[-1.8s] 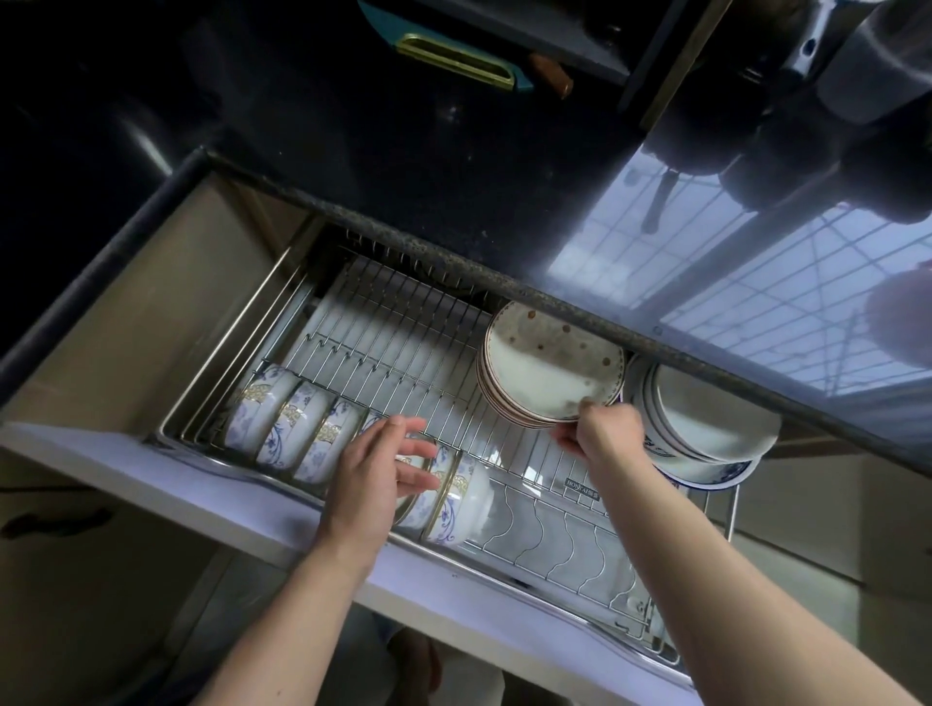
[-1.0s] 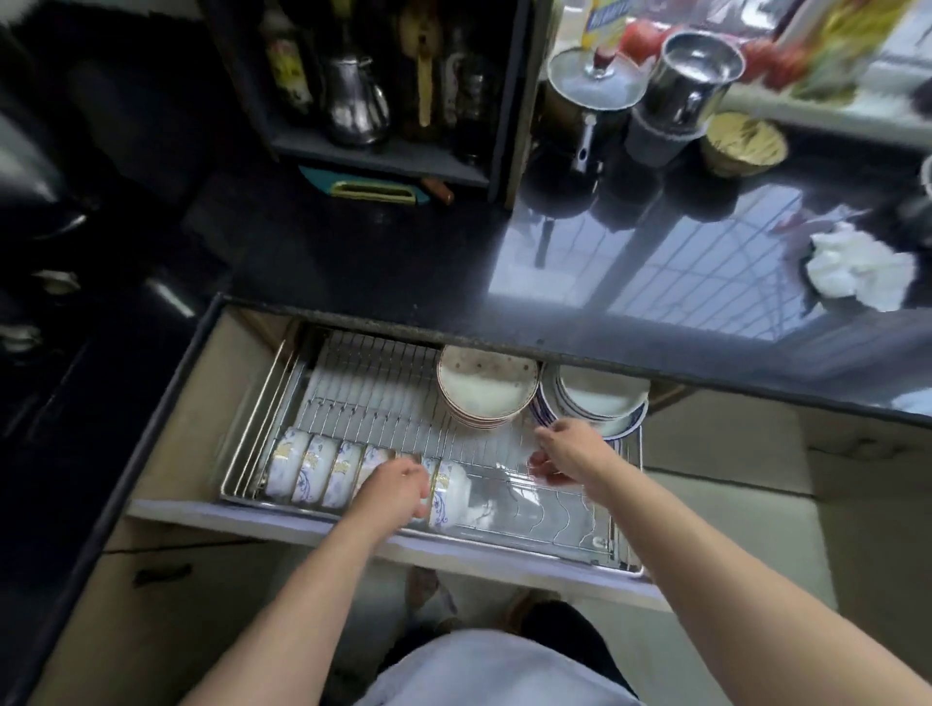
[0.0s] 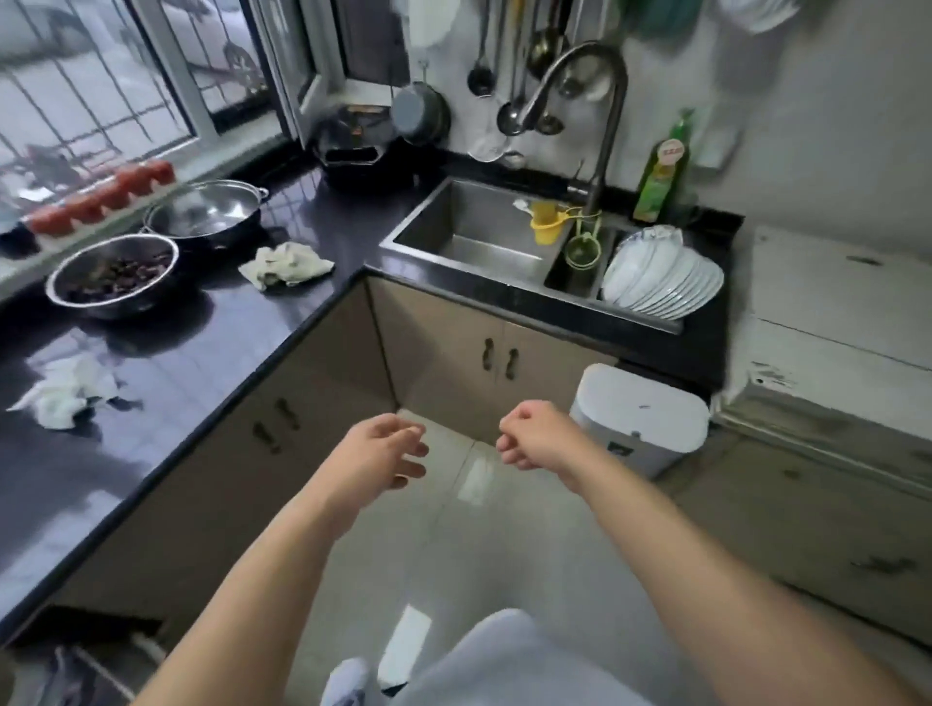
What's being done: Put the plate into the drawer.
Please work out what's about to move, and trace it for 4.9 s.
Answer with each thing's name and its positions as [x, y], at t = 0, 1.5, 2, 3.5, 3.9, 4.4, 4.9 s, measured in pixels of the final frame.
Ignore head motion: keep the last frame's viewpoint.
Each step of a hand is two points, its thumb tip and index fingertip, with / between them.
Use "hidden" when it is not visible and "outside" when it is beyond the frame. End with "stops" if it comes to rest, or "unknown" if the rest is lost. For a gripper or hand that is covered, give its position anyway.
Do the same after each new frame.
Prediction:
white plate: [629, 269] [629, 269] [634, 265] [644, 236] [614, 213] [542, 252] [539, 255]
left hand: [408, 436]/[420, 441] [551, 259]/[557, 263] [548, 256]/[555, 262] [554, 254]/[561, 260] [571, 238]/[569, 252] [533, 243]/[530, 247] [528, 246]/[526, 249]
right hand: [504, 426]/[497, 434] [652, 252]/[623, 257] [649, 264]/[628, 257] [671, 217]/[664, 226] [617, 239]/[619, 222] [597, 275]/[588, 274] [661, 274]/[642, 258]

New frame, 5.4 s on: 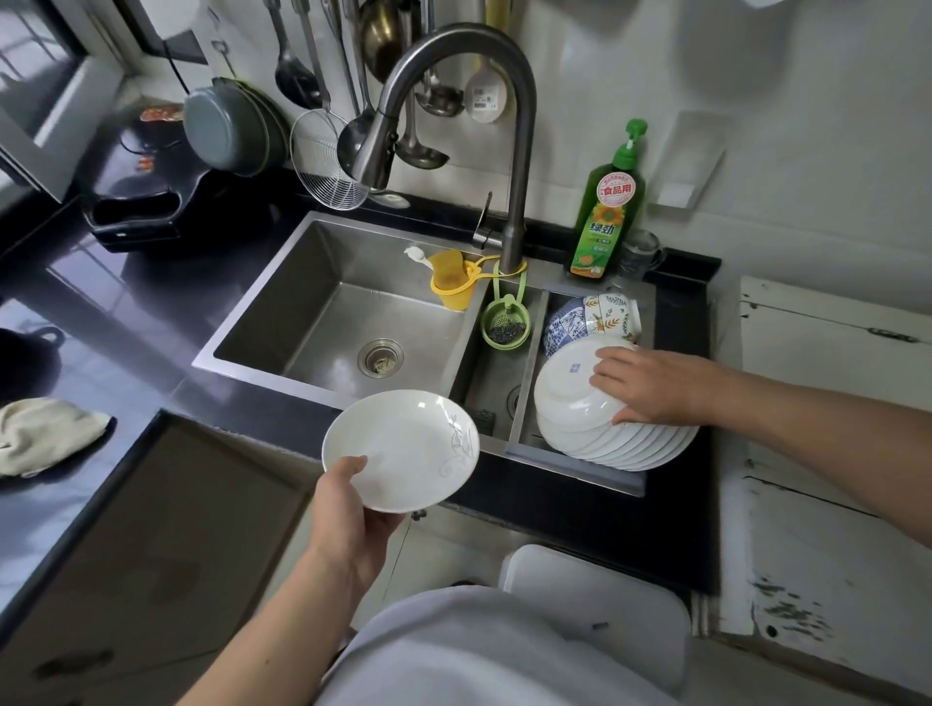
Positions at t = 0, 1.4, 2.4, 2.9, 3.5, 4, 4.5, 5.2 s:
white plate: [400, 450] outside hidden hidden hidden hidden hidden hidden
white plate: [584, 384] outside hidden hidden hidden hidden hidden hidden
left hand: [372, 461]/[376, 443] outside unknown
right hand: [620, 418]/[606, 375] [190, 653]/[207, 646] unknown

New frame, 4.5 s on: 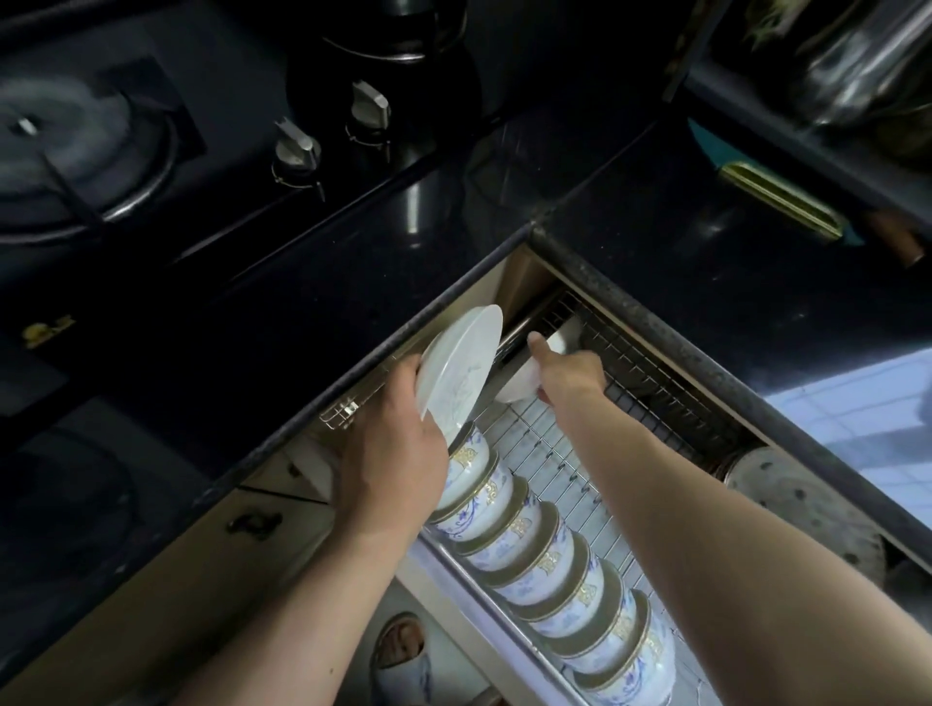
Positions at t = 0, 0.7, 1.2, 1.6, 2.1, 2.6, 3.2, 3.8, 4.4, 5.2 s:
white plate: [459, 373] [460, 377] [465, 403] [450, 397] [462, 405] [465, 411] [491, 442] [582, 406] [540, 379] [553, 382]
white plate: [536, 361] [531, 367] [550, 375] [538, 367] [542, 355] [540, 367] stops
left hand: [418, 404]/[426, 357] [419, 401]/[427, 359] [424, 391]/[433, 363] [413, 388]/[409, 360] [424, 396]/[433, 376] [424, 398]/[435, 370] [441, 391]/[460, 376] [458, 393]/[462, 380] [454, 402]/[462, 390] [453, 410]/[462, 414]
right hand: [524, 332]/[551, 365] [558, 321]/[548, 355] [590, 417]/[574, 427] [525, 365]/[564, 356] [537, 334]/[554, 349] [543, 349]/[562, 350] [569, 408]/[524, 415] [614, 391]/[615, 411] [555, 344]/[567, 374] [556, 349]/[557, 376]

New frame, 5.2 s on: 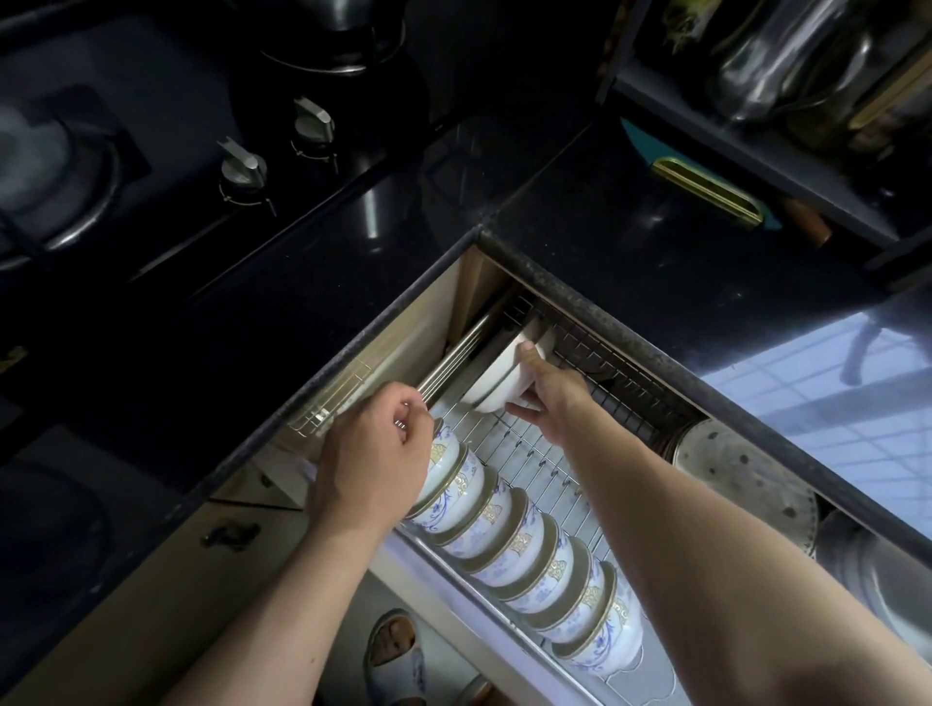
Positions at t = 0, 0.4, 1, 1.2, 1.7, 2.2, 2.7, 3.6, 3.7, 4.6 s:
left hand: [414, 409]/[424, 412] [419, 418]/[429, 426] outside unknown
right hand: [515, 343]/[519, 368] [540, 371]/[538, 394] outside unknown

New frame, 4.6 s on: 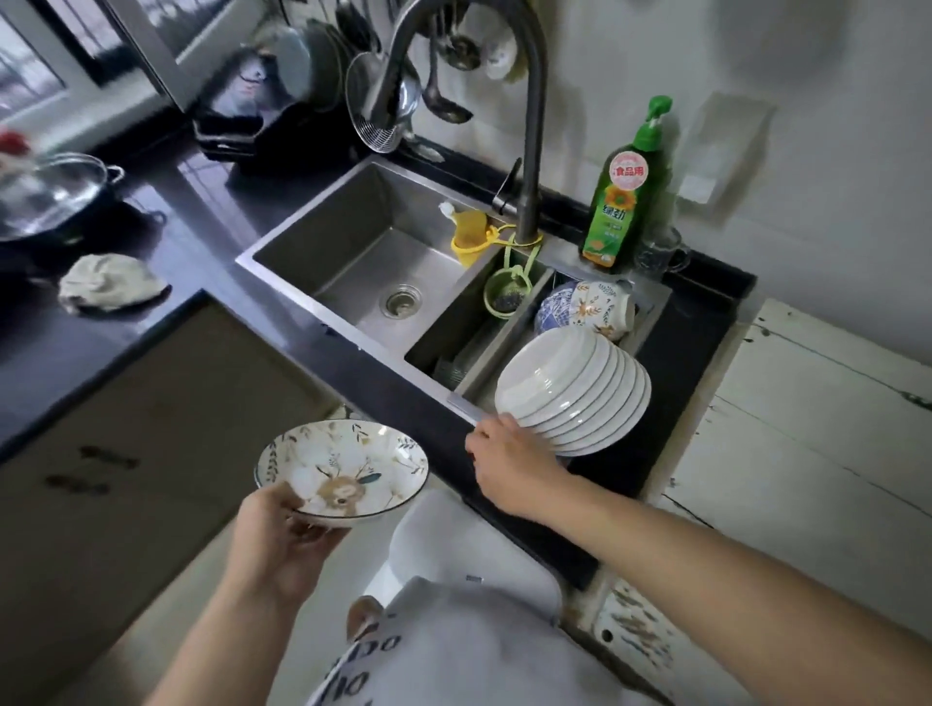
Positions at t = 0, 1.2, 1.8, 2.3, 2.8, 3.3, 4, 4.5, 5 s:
plate with deer and leaf pattern: [342, 470] [348, 474] [191, 594] outside outside outside outside outside outside
plate with deer and leaf pattern: [548, 374] [542, 351] [369, 431] outside outside outside outside outside outside
left hand: [308, 508]/[327, 485] [311, 508]/[326, 481] [136, 660]/[170, 615] outside outside unknown
right hand: [482, 455]/[471, 443] [576, 387]/[559, 352] [396, 463]/[397, 438] outside outside outside outside outside outside

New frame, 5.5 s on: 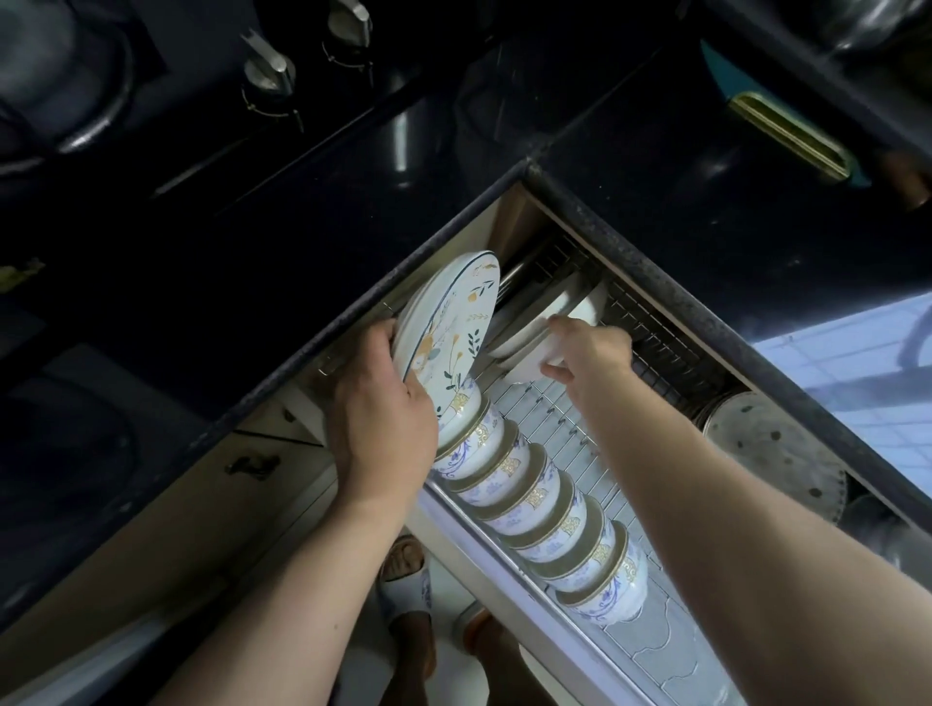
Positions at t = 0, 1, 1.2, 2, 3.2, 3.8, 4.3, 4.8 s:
plate with deer and leaf pattern: [449, 333] [484, 382] [516, 410] [582, 376] [565, 352] [565, 352] hidden hidden
left hand: [397, 371]/[397, 331] [412, 347]/[417, 314] [450, 356]/[467, 357] [445, 383]/[463, 382] [467, 417]/[476, 427] outside unknown
right hand: [552, 322]/[563, 337] [607, 386]/[541, 384] [628, 427]/[570, 422] [596, 371]/[596, 392] [646, 500]/[646, 483] unknown

